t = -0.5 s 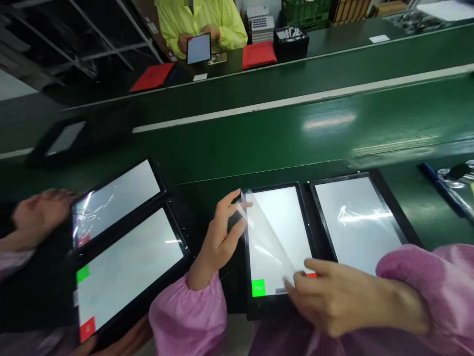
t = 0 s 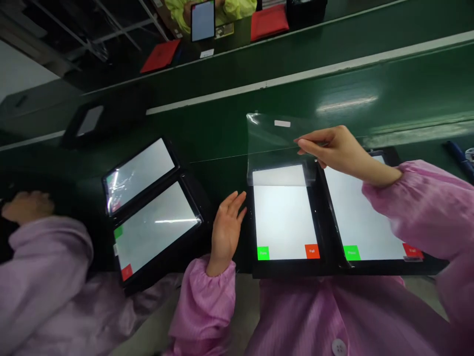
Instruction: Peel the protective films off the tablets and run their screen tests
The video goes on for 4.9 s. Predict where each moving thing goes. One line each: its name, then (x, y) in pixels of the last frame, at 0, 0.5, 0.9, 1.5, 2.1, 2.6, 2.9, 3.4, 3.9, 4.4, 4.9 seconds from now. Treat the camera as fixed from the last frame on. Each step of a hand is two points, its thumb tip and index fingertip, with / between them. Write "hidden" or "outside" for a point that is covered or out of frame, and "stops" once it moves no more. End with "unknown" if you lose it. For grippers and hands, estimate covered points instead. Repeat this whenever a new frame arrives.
clear protective film: (280, 150) (284, 212) (286, 219) stops
left hand: (218, 203)/(235, 193) (221, 263)/(240, 227) (247, 242)/(234, 222) (245, 221)/(232, 203) (253, 157)/(251, 161) (249, 165)/(256, 168) (249, 166)/(257, 170) (251, 165)/(258, 172) (253, 162)/(258, 169) (256, 245)/(244, 225) (248, 243)/(238, 226)
right hand: (292, 143)/(289, 146) (324, 275)/(294, 250) (379, 271)/(353, 253) (395, 239)/(381, 218) (367, 141)/(353, 152) (381, 137)/(369, 158) (385, 130)/(370, 156) (386, 132)/(372, 154) (385, 135)/(374, 156) (386, 249)/(369, 247) (367, 270)/(350, 260)

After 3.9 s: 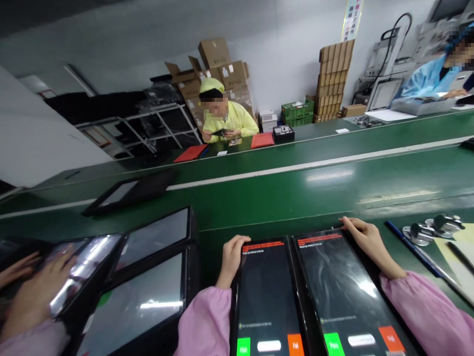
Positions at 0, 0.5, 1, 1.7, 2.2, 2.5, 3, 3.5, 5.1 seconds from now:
black tray with two tablets: (304, 299) (304, 298) (304, 298) (304, 298) (304, 298) (304, 298) (304, 298) (306, 299) (297, 193)
left hand: (244, 232)/(248, 238) (235, 339)/(226, 308) (227, 335)/(220, 308) (246, 264)/(248, 259) (248, 258)/(250, 250) (246, 256)/(249, 251) (233, 233)/(232, 229) (247, 249)/(235, 232) outside
right hand: (339, 214)/(341, 229) (362, 338)/(352, 338) outside (303, 252)/(306, 255) (304, 245)/(301, 246) (304, 242)/(301, 243) (341, 218)/(333, 211) (342, 241)/(337, 213) (275, 229)/(274, 228)

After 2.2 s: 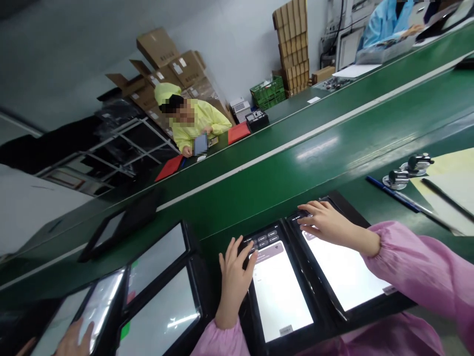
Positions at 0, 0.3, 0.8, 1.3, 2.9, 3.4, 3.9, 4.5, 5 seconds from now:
black tray with two tablets: (305, 271) (305, 271) (305, 271) (311, 270) (285, 176) (287, 165) stops
black tray with two tablets: (161, 289) (161, 289) (161, 289) (161, 289) (161, 289) (189, 284) (313, 272) (295, 257) (284, 257)
left hand: (253, 251)/(254, 244) (250, 251)/(252, 245) (231, 234)/(230, 231) (248, 244)/(233, 232) outside unknown
right hand: (300, 223)/(298, 224) (300, 221)/(297, 222) (326, 188)/(319, 184) (332, 209)/(323, 185) (270, 218)/(270, 216) (239, 260)/(237, 247) (343, 185)/(329, 191) (371, 216)/(351, 203) (382, 181)/(382, 173)

